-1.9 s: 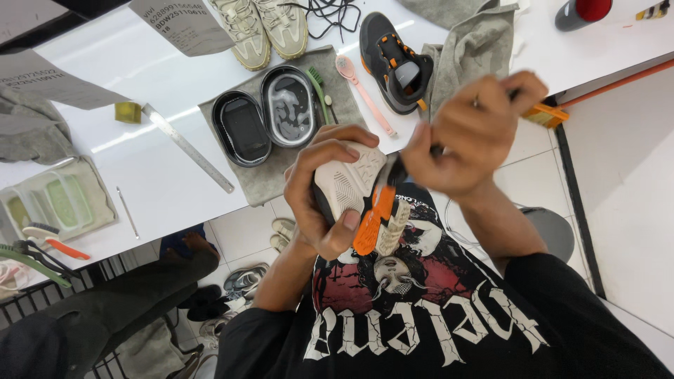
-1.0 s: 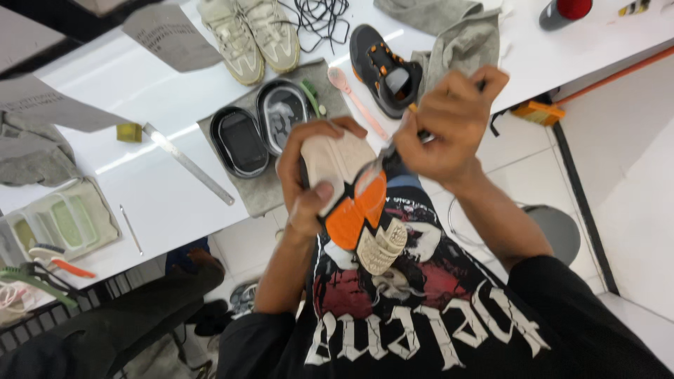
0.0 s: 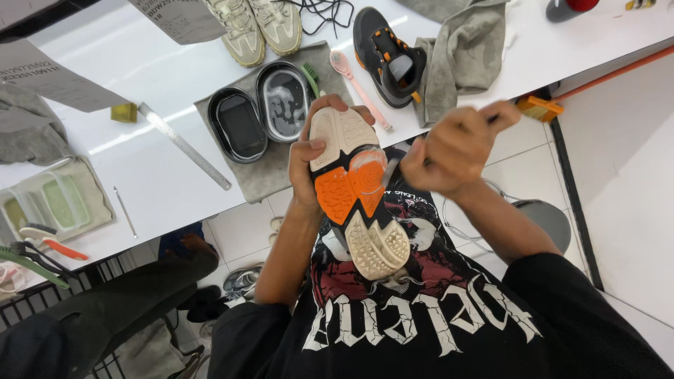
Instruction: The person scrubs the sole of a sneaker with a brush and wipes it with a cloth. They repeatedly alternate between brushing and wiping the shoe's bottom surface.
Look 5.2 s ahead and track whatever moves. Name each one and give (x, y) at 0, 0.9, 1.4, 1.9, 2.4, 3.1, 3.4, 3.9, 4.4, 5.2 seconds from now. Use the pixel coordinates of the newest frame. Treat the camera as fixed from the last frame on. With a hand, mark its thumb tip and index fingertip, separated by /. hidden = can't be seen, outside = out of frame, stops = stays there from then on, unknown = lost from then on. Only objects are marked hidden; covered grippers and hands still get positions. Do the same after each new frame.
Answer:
sneaker with orange and cream sole: (354, 192) (370, 198) (382, 191) (381, 192) (378, 189) (368, 200) (371, 195) (371, 199) (380, 194) (379, 190)
black scrubbing brush: (442, 145) (443, 154) (452, 134) (452, 136) (448, 135) (450, 164) (454, 154) (447, 160) (457, 125) (455, 128)
left hand: (323, 154)/(341, 116) (358, 148)/(372, 116) (390, 133)/(406, 111) (394, 130)/(406, 112) (386, 135)/(398, 114) (355, 152)/(366, 116) (353, 154)/(366, 117) (365, 154)/(375, 118) (387, 145)/(401, 117) (384, 140)/(399, 117)
right hand: (415, 152)/(428, 171) (412, 173)/(426, 190) (411, 159)/(433, 176) (412, 158)/(437, 176) (409, 160)/(436, 177) (418, 174)/(433, 190) (424, 161)/(438, 182) (417, 167)/(434, 188) (416, 151)/(436, 172) (421, 138)/(443, 160)

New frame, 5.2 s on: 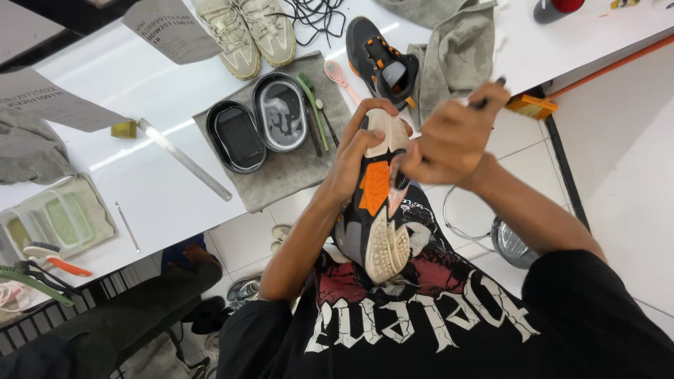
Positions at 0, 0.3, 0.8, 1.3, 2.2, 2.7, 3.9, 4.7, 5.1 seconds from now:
black scrubbing brush: (449, 131) (444, 156) (457, 157) (458, 150) (469, 91) (420, 169) (454, 196) (436, 181) (485, 142)
grey wiping cloth: (454, 57) (454, 57) (454, 57) (454, 57) (452, 66) (394, 127) (413, 166) (411, 132) (447, 141)
left hand: (380, 145)/(393, 121) (371, 136)/(385, 108) (353, 148)/(378, 116) (354, 151)/(381, 117) (348, 142)/(373, 108) (360, 143)/(378, 111) (353, 151)/(368, 112) (368, 139)/(384, 118) (372, 140)/(395, 109)
right hand: (415, 141)/(439, 161) (411, 163)/(431, 181) (432, 154)/(442, 172) (432, 147)/(445, 170) (461, 94)/(467, 103) (376, 168)/(404, 164) (419, 215)/(407, 205) (401, 196)/(385, 183) (442, 141)/(441, 133)

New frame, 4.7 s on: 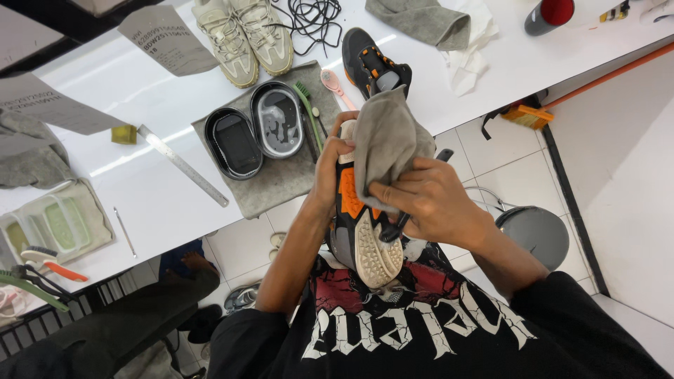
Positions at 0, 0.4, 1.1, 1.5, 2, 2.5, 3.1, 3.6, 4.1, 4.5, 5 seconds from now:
sneaker with orange and cream sole: (364, 202) (371, 199) (357, 204) (354, 204) (352, 204) (347, 201) (340, 203) (335, 192) (327, 193) (348, 176) (357, 196)
black scrubbing brush: (421, 189) (469, 151) (431, 202) (411, 188) (410, 191) (405, 178) (388, 201) (403, 196) (522, 87) (475, 81) (398, 162)
grey wiping cloth: (390, 142) (427, 151) (395, 173) (386, 176) (384, 182) (377, 182) (362, 167) (380, 207) (446, 96) (428, 74) (371, 127)
left hand: (357, 148)/(373, 128) (358, 150)/(382, 119) (343, 163)/(354, 121) (348, 162)/(350, 123) (351, 159)/(352, 125) (345, 159)/(347, 125) (332, 156)/(335, 123) (315, 153)/(328, 113) (290, 161)/(318, 115) (319, 147)/(341, 98) (343, 132)/(361, 103)
right hand: (388, 203)/(372, 191) (428, 150)/(427, 142) (383, 205)/(390, 196) (373, 199)/(381, 191) (374, 190)/(379, 190) (370, 180)/(374, 181) (355, 195)/(354, 194) (388, 210)/(369, 191) (497, 77)/(505, 81) (463, 81)/(465, 83) (368, 173)/(373, 168)

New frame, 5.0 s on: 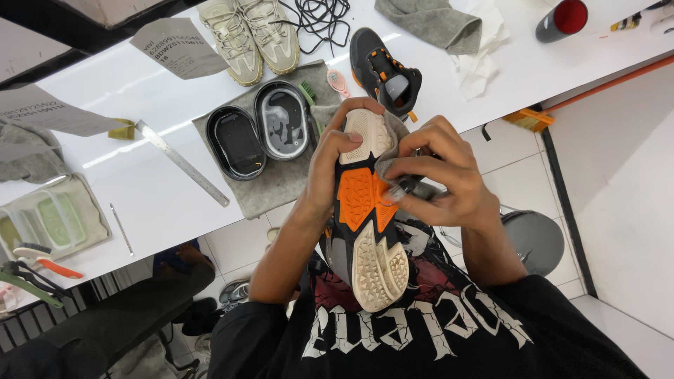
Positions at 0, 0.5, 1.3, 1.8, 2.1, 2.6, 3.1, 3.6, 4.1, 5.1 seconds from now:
black scrubbing brush: (416, 177) (412, 179) (405, 182) (477, 152) (482, 124) (475, 129) (456, 161) (453, 160) (451, 163) (439, 153)
grey wiping cloth: (398, 147) (389, 127) (385, 140) (423, 162) (430, 148) (389, 124) (366, 130) (377, 134) (372, 135) (368, 144)
left hand: (358, 141)/(377, 111) (357, 142)/(371, 116) (362, 145)/(372, 120) (354, 161)/(381, 115) (357, 184)/(405, 126) (338, 175)/(364, 117) (360, 210)/(363, 153) (359, 203)/(361, 151) (360, 206)/(361, 158) (360, 205)/(352, 165)
right hand: (384, 187)/(390, 182) (389, 177)/(388, 182) (405, 183)/(385, 175) (436, 157)/(435, 148) (440, 136)/(444, 119) (469, 149)/(450, 125) (423, 161)/(430, 185) (421, 157)/(427, 189) (419, 153)/(423, 189) (422, 135)/(422, 183)

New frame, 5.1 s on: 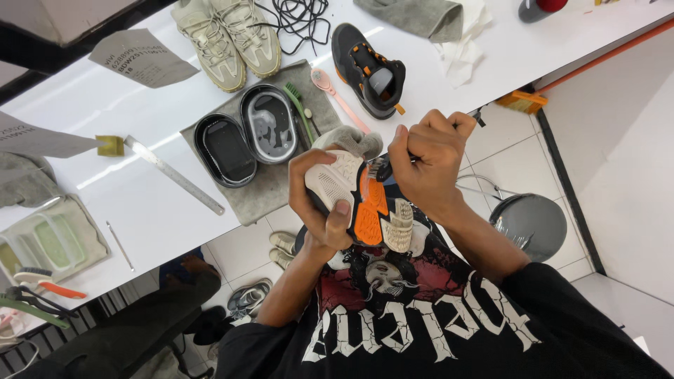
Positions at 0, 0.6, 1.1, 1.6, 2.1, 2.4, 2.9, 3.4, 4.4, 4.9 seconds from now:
sneaker with orange and cream sole: (359, 204) (372, 205) (374, 203) (375, 201) (377, 197) (377, 200) (375, 192) (358, 201) (350, 204) (328, 223)
black scrubbing brush: (423, 144) (440, 129) (442, 116) (442, 115) (438, 124) (433, 129) (437, 126) (427, 146) (421, 154) (456, 144)
grey wiping cloth: (348, 142) (365, 139) (373, 136) (377, 132) (378, 126) (380, 132) (379, 125) (375, 127) (364, 135) (358, 150)
left hand: (344, 204)/(334, 165) (368, 203)/(359, 155) (365, 187)/(366, 149) (368, 180)/(370, 144) (367, 180)/(368, 141) (366, 179)/(368, 145) (353, 179)/(357, 140) (321, 185)/(325, 139) (330, 186)/(332, 139) (280, 197)/(296, 145)
right hand: (403, 127)/(409, 176) (400, 129)/(423, 169) (399, 121)/(432, 159) (400, 118)/(436, 156) (401, 120)/(432, 158) (397, 124)/(432, 163) (406, 118)/(439, 158) (388, 134)/(398, 170) (386, 133)/(399, 178) (421, 136)/(441, 185)

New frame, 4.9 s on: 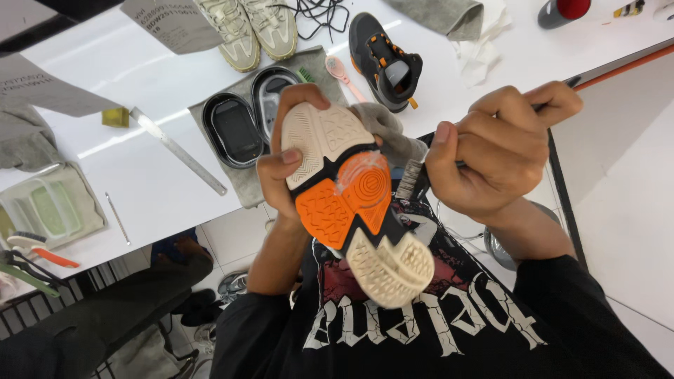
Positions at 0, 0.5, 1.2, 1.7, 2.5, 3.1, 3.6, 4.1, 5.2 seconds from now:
sneaker with orange and cream sole: (350, 202) (349, 198) (344, 194) (344, 187) (353, 193) (363, 208) (367, 207) (370, 205) (356, 195)
black scrubbing brush: (487, 133) (452, 148) (437, 164) (439, 154) (445, 153) (470, 145) (477, 122) (457, 136) (439, 164)
grey wiping cloth: (388, 131) (335, 126) (345, 122) (341, 121) (364, 129) (397, 144) (401, 148) (401, 139) (345, 124)
left hand: (306, 171)/(324, 121) (309, 215)/(298, 166) (322, 220)/(294, 175) (312, 205)/(298, 157) (317, 180)/(322, 139) (343, 158)/(367, 130) (345, 157)/(371, 128) (354, 155)/(374, 127) (335, 208)/(329, 171)
right hand: (453, 122)/(465, 174) (426, 139)/(427, 182) (421, 143)/(423, 192) (418, 135)/(421, 181) (420, 143)/(426, 186) (424, 150)/(444, 181) (429, 135)/(456, 164) (410, 143)/(448, 176) (418, 149)/(436, 195)

